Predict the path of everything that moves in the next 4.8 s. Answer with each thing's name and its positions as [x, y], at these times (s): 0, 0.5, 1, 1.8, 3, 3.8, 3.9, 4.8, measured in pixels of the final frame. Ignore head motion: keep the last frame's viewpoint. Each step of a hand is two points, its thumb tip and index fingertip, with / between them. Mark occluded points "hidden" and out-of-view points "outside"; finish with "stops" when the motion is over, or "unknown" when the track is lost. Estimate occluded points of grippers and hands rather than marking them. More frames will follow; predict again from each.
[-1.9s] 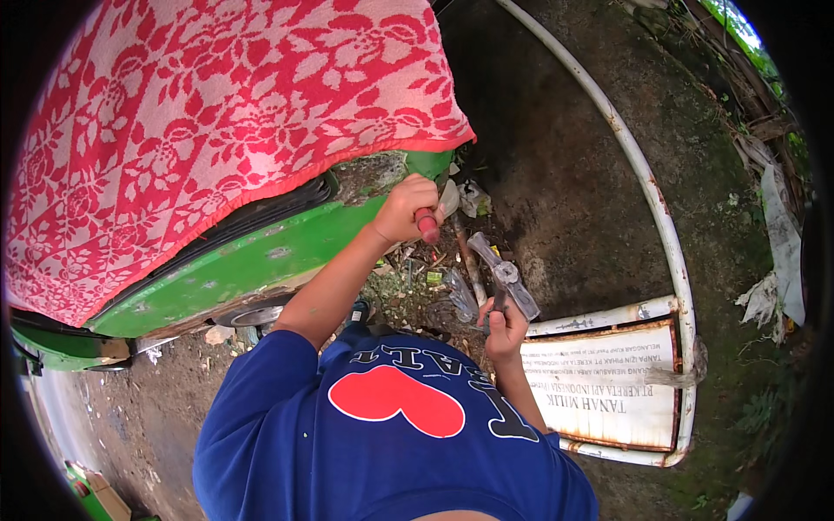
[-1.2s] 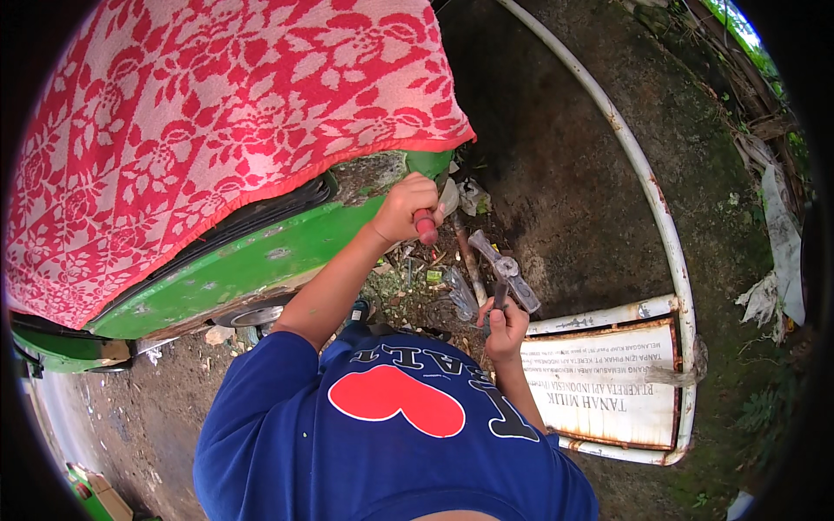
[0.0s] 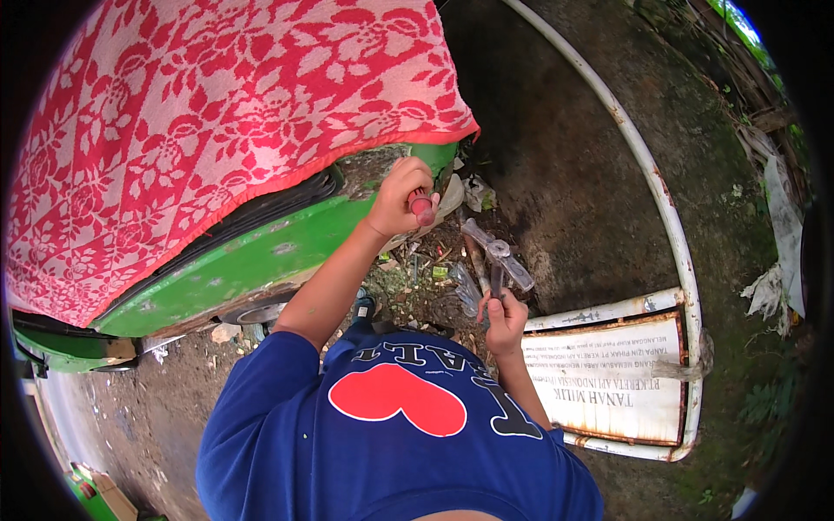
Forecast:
red-handled screwdriver: [418, 203] [420, 210] [407, 218] [407, 214] [438, 191] [454, 184] [452, 201] [447, 210]
metal hammer with dark grip: [496, 274] [496, 271] [495, 270] [495, 268] [485, 275] [505, 262] [527, 277] [530, 263]
left hand: [437, 199]/[426, 192] [421, 205]/[439, 183] [410, 221]/[427, 200] [417, 215]/[430, 197] [439, 195]/[442, 179] [448, 183]/[451, 175] [445, 192]/[455, 184] [465, 207]/[436, 199]
right hand: [492, 299]/[483, 306] [491, 297]/[481, 306] [492, 296]/[482, 307] [493, 294]/[483, 305] [479, 294]/[476, 290] [493, 286]/[490, 290] [512, 295]/[497, 295] [520, 285]/[502, 292]

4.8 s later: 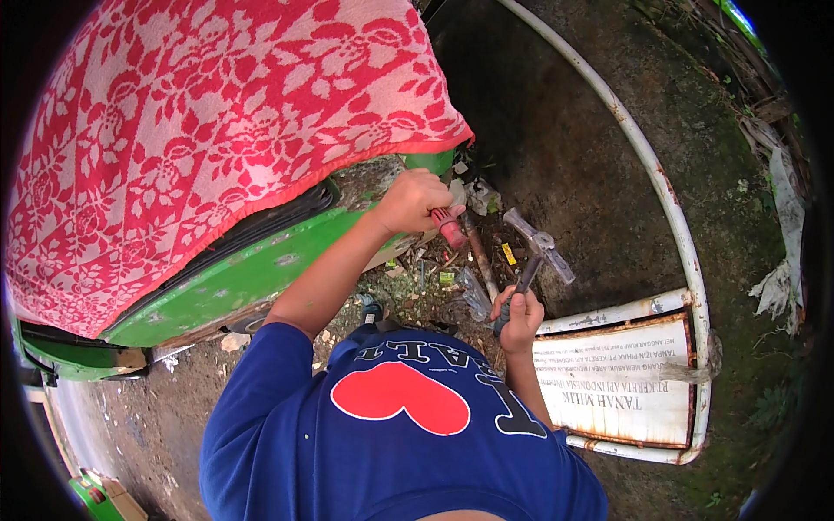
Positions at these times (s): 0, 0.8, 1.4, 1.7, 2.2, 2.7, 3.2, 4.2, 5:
red-handled screwdriver: [443, 220] [437, 223] [436, 218] [438, 212] [445, 204] [450, 186] [438, 219] [429, 213] [445, 198]
metal hammer with dark grip: [529, 271] [508, 300] [505, 327] [494, 304] [533, 309] [534, 252] [537, 272] [467, 291] [484, 266]
left hand: [461, 216]/[431, 209] [451, 213]/[432, 210] [441, 213]/[437, 208] [442, 210]/[440, 206] [446, 202]/[445, 197] [451, 189]/[451, 182] [451, 204]/[431, 208] [441, 206]/[423, 204] [452, 200]/[444, 195]
right hand: [519, 294]/[502, 301] [502, 313]/[490, 310] [474, 307]/[476, 302] [474, 303]/[475, 302] [506, 304]/[491, 302] [520, 273]/[506, 281] [524, 291]/[506, 295] [459, 314]/[471, 309] [479, 298]/[478, 301]

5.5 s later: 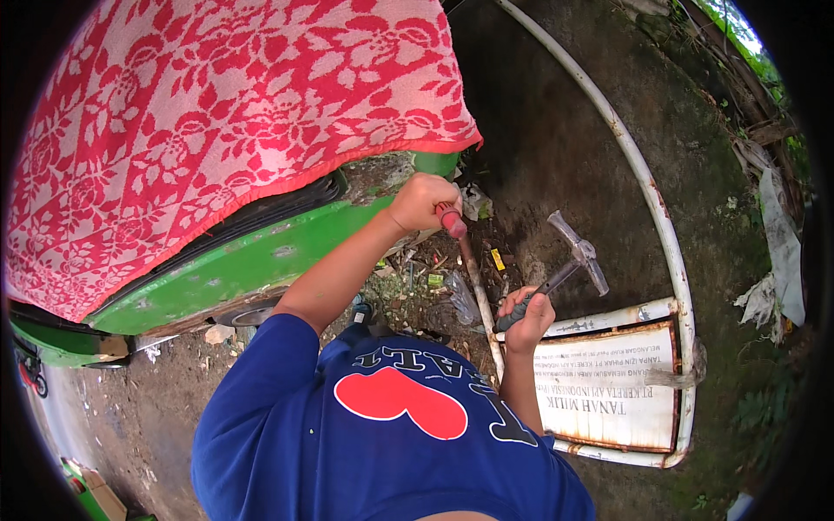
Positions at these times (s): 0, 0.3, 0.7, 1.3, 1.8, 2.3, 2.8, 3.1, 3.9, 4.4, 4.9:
red-handled screwdriver: [446, 215] [447, 222] [445, 225] [438, 229] [436, 222] [434, 227] [429, 218] [432, 221] [448, 216] [446, 215] [459, 209]
metal hammer with dark grip: [558, 279] [540, 275] [531, 271] [503, 332] [489, 313] [508, 292] [501, 291] [500, 289] [483, 285] [508, 323] [538, 325]
left hand: [457, 218]/[450, 210] [457, 218]/[446, 213] [455, 218]/[439, 212] [448, 221]/[438, 217] [447, 216]/[439, 209] [450, 214]/[430, 213] [447, 203]/[426, 203] [448, 205]/[427, 205] [457, 205]/[441, 205] [453, 213]/[450, 207] [459, 206]/[458, 200]
right hand: [541, 297]/[518, 300] [528, 296]/[507, 304] [520, 293]/[499, 304] [482, 323]/[480, 318] [473, 313]/[474, 313] [498, 311]/[486, 312] [495, 310]/[483, 318] [494, 307]/[484, 317] [477, 310]/[477, 310] [477, 312]/[479, 312] [500, 305]/[490, 307]

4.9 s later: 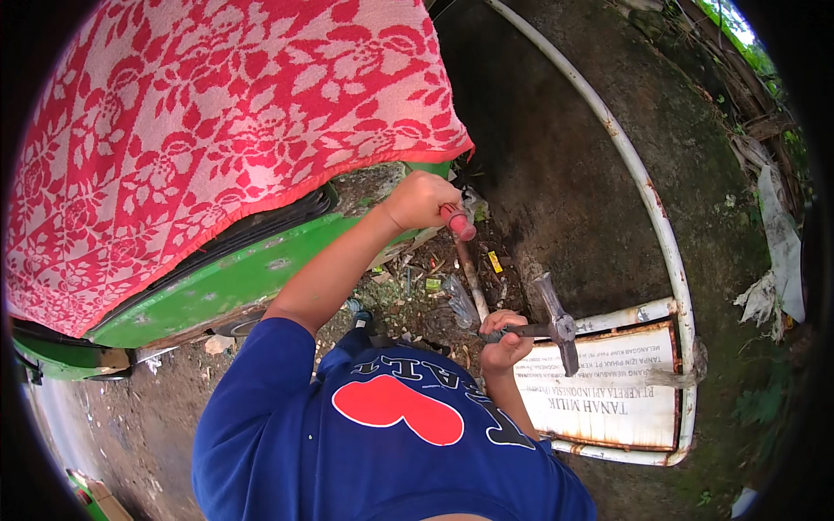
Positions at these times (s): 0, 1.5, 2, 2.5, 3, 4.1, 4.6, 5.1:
red-handled screwdriver: [451, 215] [462, 207] [452, 196] [466, 201] [466, 182] [399, 243] [351, 239] [332, 282]
metal hammer with dark grip: [534, 331] [520, 282] [513, 268] [542, 279] [523, 243] [513, 277] [482, 287] [478, 291]
left hand: [451, 213]/[450, 207] [457, 211]/[455, 203] [452, 206]/[452, 199] [464, 204]/[461, 197] [464, 191]/[458, 183] [422, 220]/[398, 226] [372, 238]/[370, 223] [352, 279]/[346, 277]
right hand: [495, 313]/[486, 314] [508, 306]/[494, 306] [502, 292]/[491, 298] [529, 300]/[506, 303] [510, 269]/[500, 283] [508, 299]/[488, 312] [479, 309]/[465, 324] [478, 313]/[466, 329]

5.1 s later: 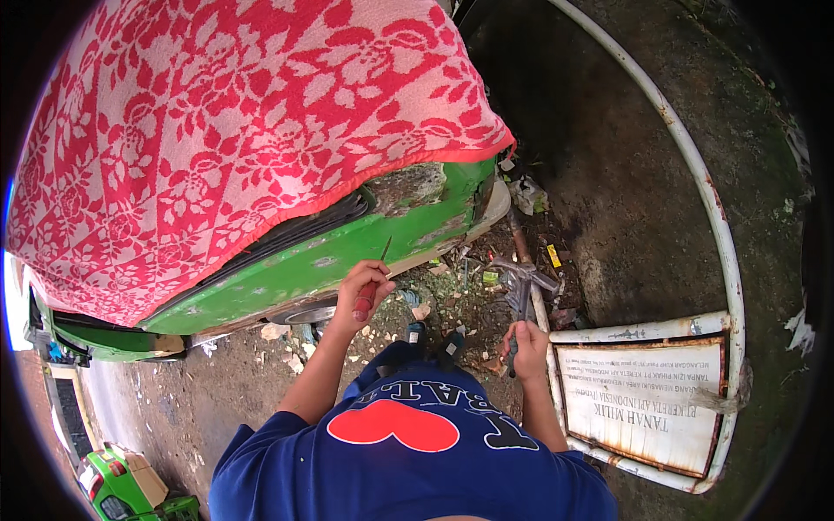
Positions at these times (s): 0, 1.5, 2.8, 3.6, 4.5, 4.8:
red-handled screwdriver: [370, 287] [407, 253] [362, 228] [368, 224] [377, 233] [389, 233]
metal hammer with dark grip: [523, 298] [553, 282] [495, 284] [414, 304] [521, 277] [529, 283]
left hand: [391, 283]/[385, 282] [418, 247]/[414, 236] [389, 211]/[393, 214] [391, 208]/[394, 212] [414, 215]/[393, 222] [423, 219]/[402, 226]
right hand: [520, 322]/[508, 337] [548, 308]/[533, 324] [504, 314]/[503, 305] [446, 325]/[461, 303] [524, 306]/[527, 301] [531, 312]/[532, 308]

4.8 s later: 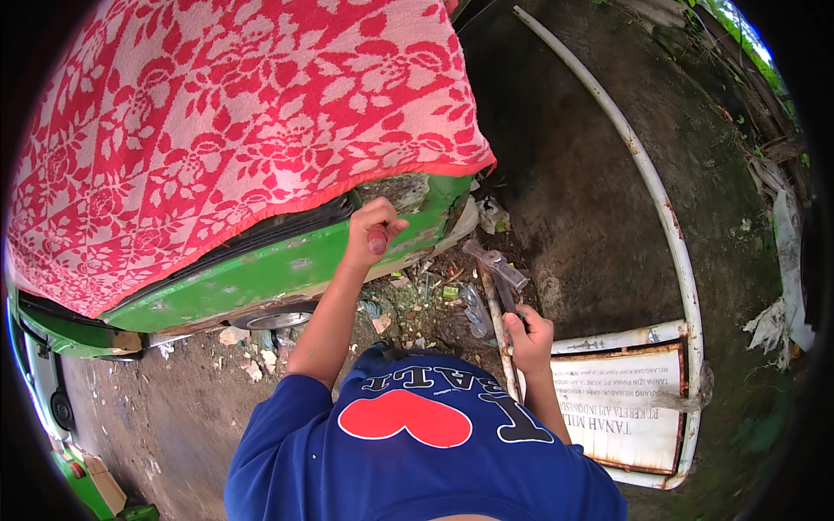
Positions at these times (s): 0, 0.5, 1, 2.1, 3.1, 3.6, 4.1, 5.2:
red-handled screwdriver: [377, 236] [385, 250] [365, 247] [371, 223] [413, 246] [444, 230] [450, 227] [457, 205]
metal hammer with dark grip: [503, 289] [482, 313] [453, 332] [362, 314] [461, 345] [486, 334] [497, 322] [522, 286]
left hand: [410, 225]/[389, 230] [413, 251]/[388, 241] [393, 247]/[373, 236] [397, 220]/[385, 221] [435, 243]/[409, 230] [446, 229]/[443, 220] [452, 229]/[443, 217] [459, 216]/[450, 203]
right hand: [505, 315]/[504, 312] [472, 337]/[472, 336] [436, 358]/[436, 357] [369, 347]/[390, 345] [440, 365]/[445, 360] [469, 357]/[471, 352] [482, 346]/[483, 340] [502, 324]/[495, 325]

